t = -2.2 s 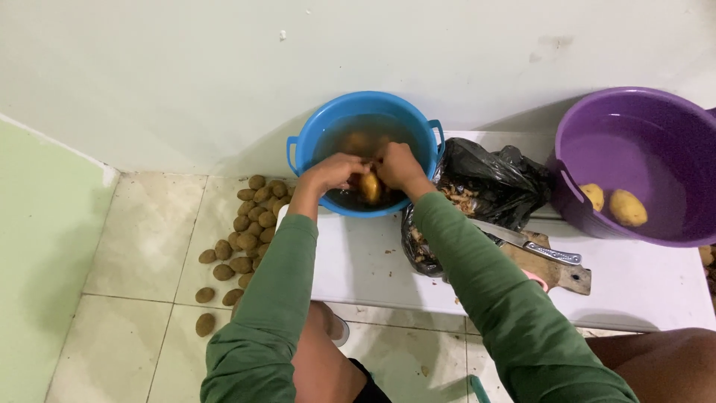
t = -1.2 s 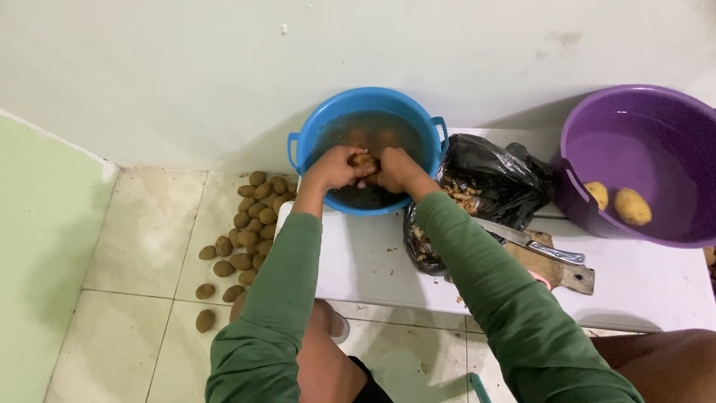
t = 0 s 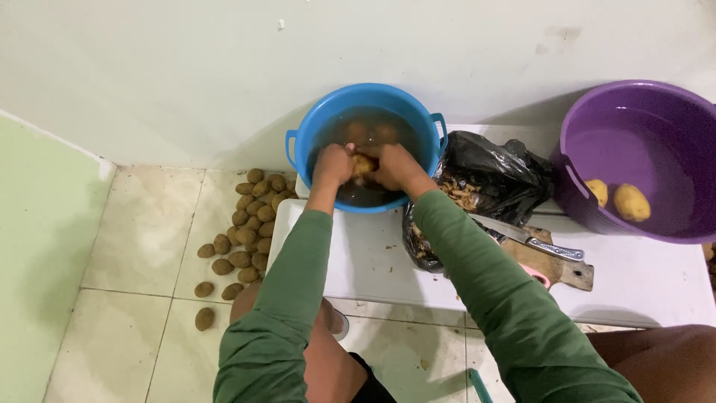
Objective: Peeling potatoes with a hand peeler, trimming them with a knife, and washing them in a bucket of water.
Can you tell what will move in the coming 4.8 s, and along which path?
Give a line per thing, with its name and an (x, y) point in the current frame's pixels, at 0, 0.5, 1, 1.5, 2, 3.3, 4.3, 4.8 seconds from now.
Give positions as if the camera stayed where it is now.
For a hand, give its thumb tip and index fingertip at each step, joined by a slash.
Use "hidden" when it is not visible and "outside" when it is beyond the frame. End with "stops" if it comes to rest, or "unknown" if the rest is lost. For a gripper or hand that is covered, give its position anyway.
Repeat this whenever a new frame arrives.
yellow-brown potato: (361, 166) (365, 167) (359, 157) (364, 154) (364, 163) (363, 149) (366, 171) (363, 162)
left hand: (352, 144)/(349, 162) (360, 150)/(358, 168) (355, 135)/(354, 163) (346, 124)/(360, 149) (364, 147)/(363, 165) (360, 140)/(362, 135) (355, 145)/(357, 151) (349, 165)/(349, 166)
right hand: (360, 171)/(361, 156) (360, 173)/(365, 166) (351, 163)/(363, 159) (367, 137)/(369, 160) (365, 169)/(363, 157) (375, 139)/(379, 141) (360, 160)/(362, 150) (367, 188)/(374, 177)

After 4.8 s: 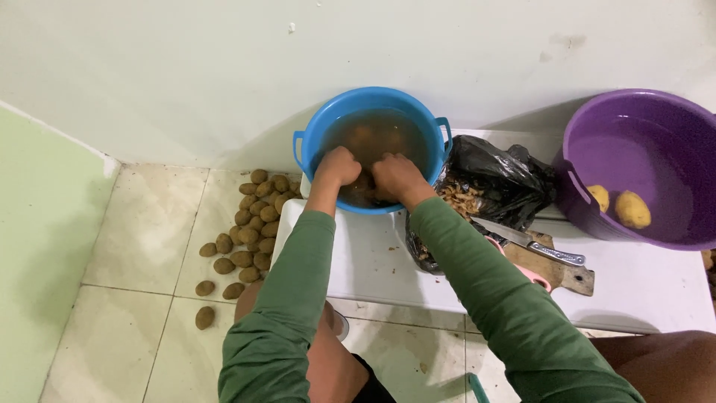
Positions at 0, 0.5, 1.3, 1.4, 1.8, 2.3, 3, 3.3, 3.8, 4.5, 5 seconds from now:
yellow-brown potato: (369, 163) (367, 152) (375, 135) (371, 134) (374, 141) (377, 133) (382, 135) (381, 165) (373, 179) (368, 149) (375, 148)
left hand: (354, 166)/(354, 168) (370, 148)/(366, 153) (369, 143)/(371, 129) (363, 127)/(368, 130) (363, 122)/(362, 146) (380, 141)/(377, 114) (369, 127)/(370, 122) (355, 139)/(351, 137) (358, 144)/(356, 145) (370, 150)/(366, 137) (366, 150)/(365, 139)
right hand: (371, 189)/(378, 179) (364, 163)/(361, 140) (368, 140)/(373, 109) (360, 159)/(369, 110) (366, 159)/(372, 130) (390, 120)/(386, 112) (398, 113)/(381, 119) (386, 177)/(379, 155) (376, 177)/(382, 180) (370, 166)/(370, 132) (372, 162)/(374, 133)

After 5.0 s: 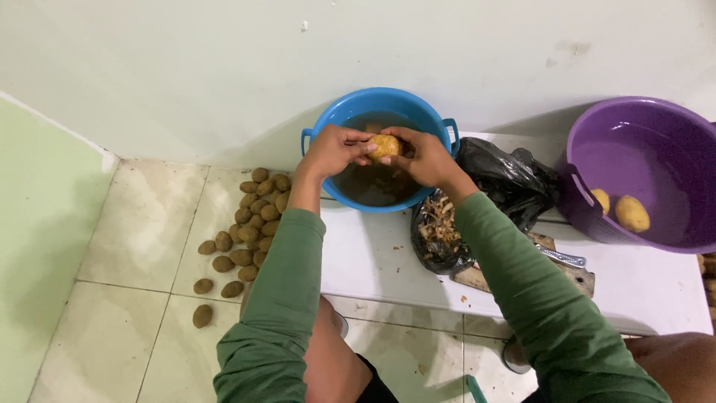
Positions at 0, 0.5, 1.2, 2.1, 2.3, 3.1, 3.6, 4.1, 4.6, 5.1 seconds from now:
yellow-brown potato: (384, 147) (394, 115) (383, 146) (390, 144) (388, 143) (390, 143) (376, 139) (389, 144) (404, 142) (359, 123)
left hand: (375, 149)/(373, 138) (361, 121)/(351, 142) (371, 126)/(366, 127) (372, 113)/(370, 129) (377, 112)/(377, 133) (390, 126)/(386, 131) (369, 123)/(371, 135) (364, 125)/(373, 141) (369, 127)/(370, 130) (369, 115)/(353, 113)
right hand: (381, 160)/(382, 132) (386, 131)/(408, 99) (389, 164)/(384, 137) (381, 161)/(395, 125) (383, 155)/(404, 124) (382, 152)/(406, 126) (378, 150)/(413, 103) (378, 159)/(389, 134) (390, 156)/(407, 133) (413, 137)/(434, 143)

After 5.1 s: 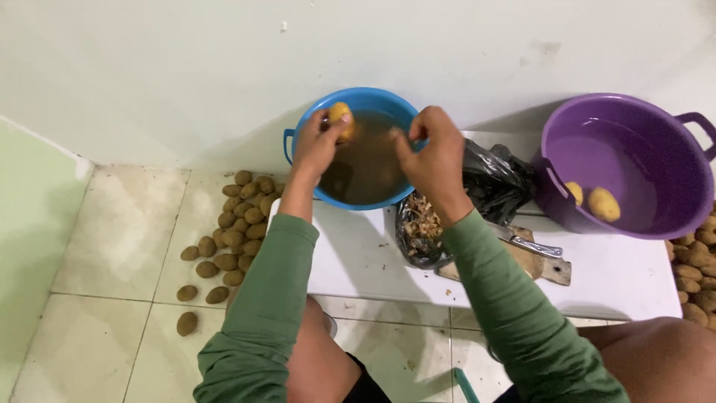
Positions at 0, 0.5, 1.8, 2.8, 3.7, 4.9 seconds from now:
yellow-brown potato: (341, 121) (345, 136) (411, 169) (419, 181) (443, 189) (446, 171)
pink hand peeler: hidden hidden (499, 185) (480, 198) (477, 200) (473, 192)
left hand: (351, 113)/(335, 112) (360, 157)/(348, 118) (400, 165)/(414, 160) (406, 165)/(428, 158) (427, 166)/(450, 169) (429, 148)/(451, 154)
right hand: (395, 133)/(415, 138) (377, 201)/(379, 123) (503, 204)/(505, 182) (486, 211)/(480, 196) (478, 213)/(478, 188) (475, 205)/(475, 188)

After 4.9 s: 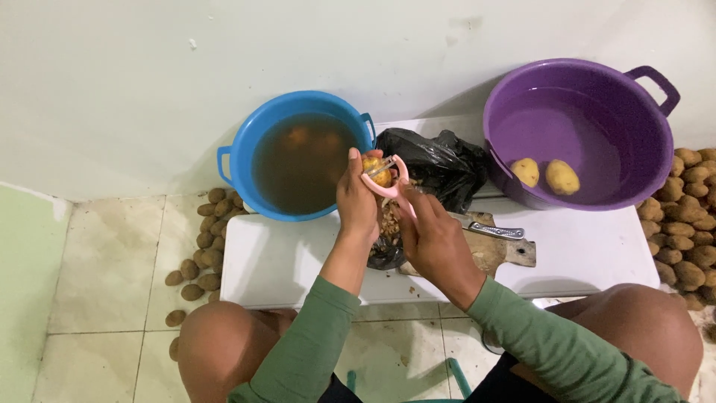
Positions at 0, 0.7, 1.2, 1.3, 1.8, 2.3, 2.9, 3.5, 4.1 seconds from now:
yellow-brown potato: (376, 174) (372, 173) (371, 172) (369, 172) (340, 165) (360, 175) (370, 183) (370, 179) (383, 176)
pink hand peeler: (398, 195) (394, 197) (393, 198) (393, 199) (406, 196) (410, 200) (443, 187) (414, 192) (410, 193)
left hand: (351, 153)/(381, 155) (348, 150)/(377, 154) (343, 147)/(373, 152) (342, 147)/(373, 153) (320, 138)/(343, 141) (385, 167)/(380, 164) (393, 180)/(386, 179) (356, 164)/(377, 156) (363, 158)/(387, 158)
right hand: (402, 208)/(399, 190) (397, 215)/(398, 197) (394, 217)/(394, 199) (393, 218)/(392, 199) (408, 212)/(405, 187) (417, 216)/(412, 191) (449, 201)/(446, 179) (422, 209)/(416, 181) (413, 209)/(411, 186)

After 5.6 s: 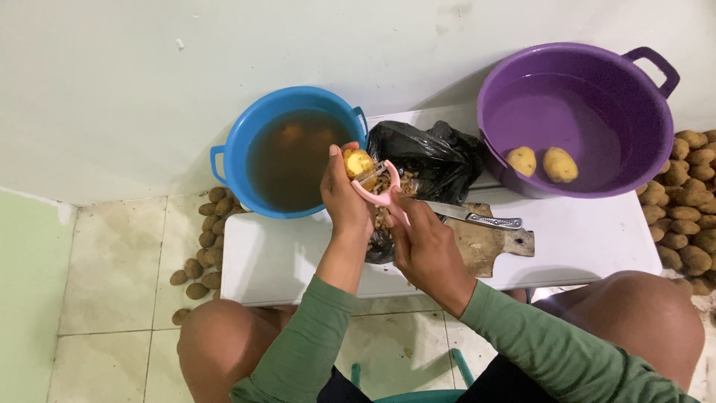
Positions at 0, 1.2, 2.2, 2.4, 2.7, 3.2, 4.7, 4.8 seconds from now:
pink hand peeler: (388, 198) (402, 186) (395, 194) (393, 195) (392, 197) (391, 199) (413, 179) (421, 176)
left hand: (332, 150)/(359, 148) (347, 150)/(367, 145) (342, 147)/(370, 153) (340, 146)/(366, 153) (338, 146)/(364, 149) (332, 143)/(361, 147) (340, 140)/(348, 134) (342, 142)/(352, 136)
right hand: (393, 214)/(392, 199) (406, 200)/(406, 176) (396, 210)/(396, 196) (394, 212)/(395, 199) (398, 215)/(396, 200) (390, 216)/(391, 203) (423, 190)/(421, 178) (425, 187)/(425, 173)

